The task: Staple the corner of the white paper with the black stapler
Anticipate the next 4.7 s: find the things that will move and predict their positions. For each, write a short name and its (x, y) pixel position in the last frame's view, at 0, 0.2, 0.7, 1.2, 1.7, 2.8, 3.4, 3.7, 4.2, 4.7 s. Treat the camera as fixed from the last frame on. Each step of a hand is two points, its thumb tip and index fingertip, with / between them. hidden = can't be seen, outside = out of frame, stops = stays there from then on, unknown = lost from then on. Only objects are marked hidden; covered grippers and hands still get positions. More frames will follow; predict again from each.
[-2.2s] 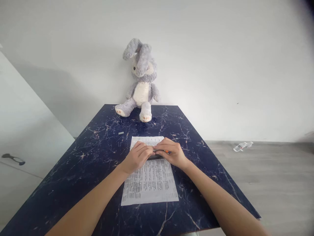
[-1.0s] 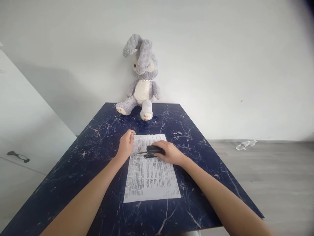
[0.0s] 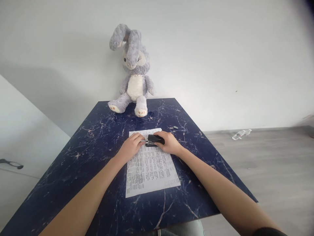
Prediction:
black stapler: (155, 140) (155, 141) (155, 140) (163, 137) (154, 150) (171, 133) (168, 137) stops
white printed paper: (150, 162) (150, 162) (150, 162) (150, 162) (150, 162) (147, 163) (143, 166) stops
left hand: (145, 142)/(146, 141) (145, 142)/(146, 141) (145, 142)/(147, 142) (143, 141)/(148, 138) (150, 155)/(149, 140) (146, 152)/(158, 146) (150, 152)/(157, 149) (150, 152)/(157, 148) (151, 154)/(161, 149) (152, 156)/(162, 148)
right hand: (156, 143)/(153, 136) (156, 143)/(153, 136) (156, 143)/(153, 136) (162, 140)/(160, 133) (154, 151)/(148, 146) (169, 136)/(166, 129) (166, 140)/(162, 133) (163, 144)/(160, 138) (166, 141)/(162, 136) (164, 141)/(159, 137)

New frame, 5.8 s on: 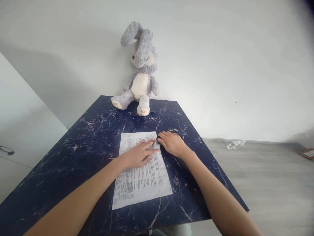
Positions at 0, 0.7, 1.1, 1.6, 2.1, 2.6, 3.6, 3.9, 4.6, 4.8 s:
black stapler: (160, 138) (148, 142) (177, 151) (173, 152) (135, 149) (154, 149) (157, 143) (157, 143) (150, 138) (150, 138)
white printed paper: (141, 168) (141, 168) (170, 169) (162, 168) (120, 169) (142, 166) (146, 161) stops
left hand: (150, 156)/(160, 150) (130, 129)/(133, 133) (134, 129)/(135, 134) (131, 129)/(132, 135) (125, 130)/(126, 135) (137, 136)/(142, 137) (136, 138)/(139, 132) (134, 138)/(139, 132) (137, 128)/(141, 130) (143, 133)/(144, 132)
right hand: (158, 139)/(161, 140) (148, 146)/(151, 144) (177, 149)/(178, 150) (158, 135)/(158, 128) (122, 138)/(117, 139) (145, 145)/(141, 145) (167, 150)/(157, 142) (167, 150)/(157, 142) (156, 142)/(146, 138) (155, 142)/(145, 138)

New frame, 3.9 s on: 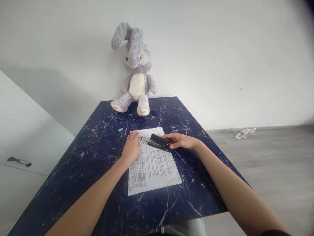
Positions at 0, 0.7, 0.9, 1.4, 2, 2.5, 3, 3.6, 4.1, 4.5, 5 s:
black stapler: (159, 142) (151, 138) (152, 139) (158, 141) (160, 143) (158, 143) (157, 142) (157, 142) (157, 141) (157, 142) (160, 139)
small strip of staples: (120, 130) (120, 130) (120, 130) (120, 130) (123, 132) (125, 133) (134, 129) (138, 136) hidden hidden hidden
left hand: (137, 140)/(141, 133) (138, 130)/(142, 131) (144, 134)/(145, 133) (148, 140)/(145, 138) (129, 131)/(131, 129) (123, 135)/(126, 134) (135, 132)/(137, 127) (144, 138)/(144, 132) (145, 139)/(148, 138) (146, 142)/(148, 141) (146, 141)/(150, 139)
right hand: (169, 148)/(159, 141) (158, 142)/(147, 139) (157, 141)/(147, 139) (155, 146)/(155, 135) (173, 128)/(171, 127) (167, 145)/(166, 146) (163, 156)/(164, 158) (159, 147)/(160, 145) (159, 147)/(160, 144) (159, 146)/(160, 144) (161, 144)/(163, 141)

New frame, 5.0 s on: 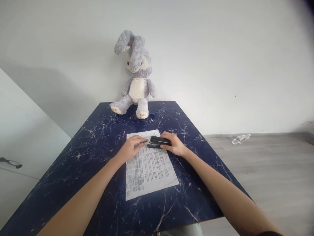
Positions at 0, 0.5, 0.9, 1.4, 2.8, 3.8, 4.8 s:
black stapler: (159, 142) (155, 154) (159, 147) (168, 137) (159, 142) (166, 149) (128, 151)
white printed paper: (148, 164) (148, 164) (148, 164) (145, 170) (147, 178) (168, 181) (124, 182)
left hand: (144, 144)/(148, 142) (149, 151)/(150, 148) (149, 147)/(149, 145) (148, 148)/(148, 141) (153, 158)/(160, 151) (137, 138)/(133, 148) (110, 130)/(111, 141)
right hand: (160, 146)/(161, 144) (157, 159)/(154, 152) (158, 151)/(158, 146) (168, 141)/(170, 139) (160, 142)/(155, 144) (165, 151)/(161, 142) (121, 142)/(114, 135)

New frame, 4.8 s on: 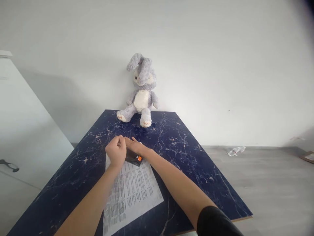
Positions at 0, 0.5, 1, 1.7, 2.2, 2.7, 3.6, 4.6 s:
black stapler: (133, 157) (160, 156) (158, 154) (158, 154) (156, 154) (153, 149) (157, 151) (158, 153)
white printed paper: (129, 188) (159, 181) (157, 179) stops
left hand: (121, 136)/(121, 147) (146, 145)/(145, 152) (142, 149)/(147, 147) (143, 140)/(147, 142) (143, 141)/(147, 143) (143, 140)/(146, 139) (146, 144)/(147, 140) (125, 145)/(129, 142)
right hand: (127, 148)/(120, 141) (156, 148)/(150, 139) (154, 144)/(149, 136) (166, 160)/(158, 153) (159, 161)/(155, 152) (160, 151)/(150, 148) (158, 154)/(155, 146) (182, 141)/(180, 140)

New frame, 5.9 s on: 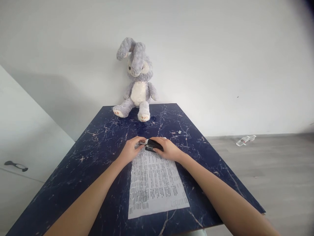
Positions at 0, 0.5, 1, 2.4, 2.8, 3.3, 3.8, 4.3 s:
black stapler: (155, 146) (154, 146) (155, 146) (175, 134) (175, 137) (176, 137) (172, 141) (171, 142)
white printed paper: (155, 176) (155, 176) (155, 176) (154, 176) (154, 175) (152, 180) (151, 183) (151, 185)
left hand: (145, 145)/(147, 140) (144, 147)/(147, 139) (145, 146)/(146, 147) (152, 154)/(155, 146) (151, 154)/(155, 147) (148, 157)/(159, 149) (149, 161)/(164, 153) (149, 160)/(162, 154)
right hand: (155, 149)/(150, 140) (154, 150)/(149, 141) (154, 149)/(149, 141) (174, 135)/(171, 128) (172, 138)/(168, 131) (173, 139)/(168, 132) (169, 144)/(163, 138) (165, 141)/(161, 140)

